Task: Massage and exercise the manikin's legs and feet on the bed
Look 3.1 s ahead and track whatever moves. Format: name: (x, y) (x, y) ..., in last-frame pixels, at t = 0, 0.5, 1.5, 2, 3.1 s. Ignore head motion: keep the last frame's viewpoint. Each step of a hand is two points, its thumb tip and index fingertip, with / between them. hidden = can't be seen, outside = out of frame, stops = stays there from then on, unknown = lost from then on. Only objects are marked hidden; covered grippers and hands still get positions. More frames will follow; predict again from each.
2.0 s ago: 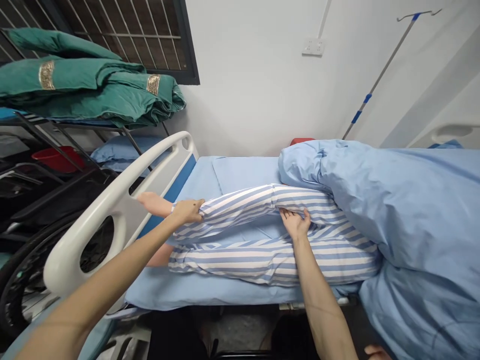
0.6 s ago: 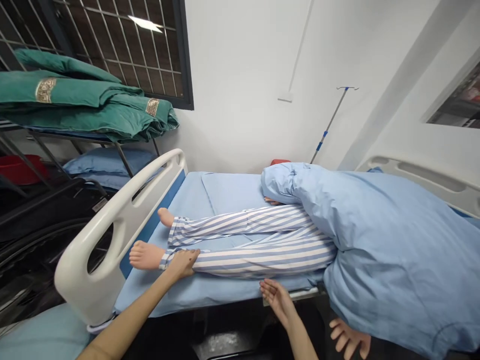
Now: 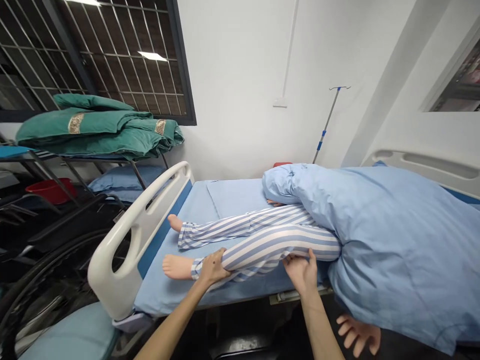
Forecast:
manikin leg in striped pajamas: (259, 250) (244, 252) (254, 253) (242, 257) (246, 253)
left hand: (227, 270)/(226, 253) (202, 263)/(210, 246) (217, 267)/(222, 248) (198, 267)/(208, 252) (199, 261)/(206, 245)
right hand: (307, 247)/(296, 247) (295, 255)/(288, 254) (310, 255)/(296, 253) (290, 259)/(281, 258) (293, 258)/(284, 255)

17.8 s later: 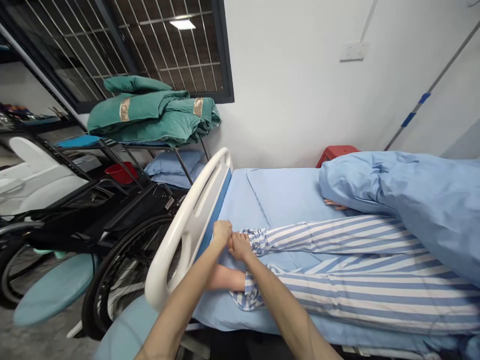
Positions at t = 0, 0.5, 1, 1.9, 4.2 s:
manikin leg in striped pajamas: (337, 294) (336, 294) (334, 293) (330, 292) (321, 294)
left hand: (229, 227)/(229, 228) (209, 265)/(212, 260) (217, 250)/(214, 255) (216, 252)/(216, 255) unknown
right hand: (230, 250)/(230, 234) (230, 259)/(228, 239) (226, 289)/(228, 263) (225, 288)/(229, 262) (230, 257)/(231, 237)

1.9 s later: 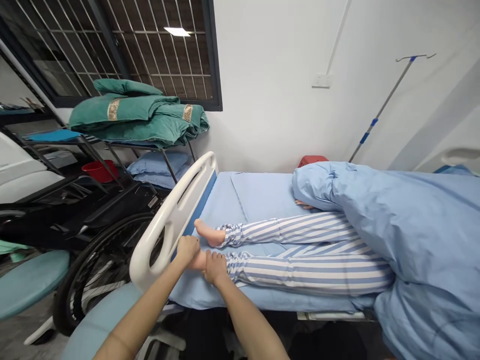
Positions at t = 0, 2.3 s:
right hand: (203, 275)/(208, 253) (209, 249)/(212, 232)

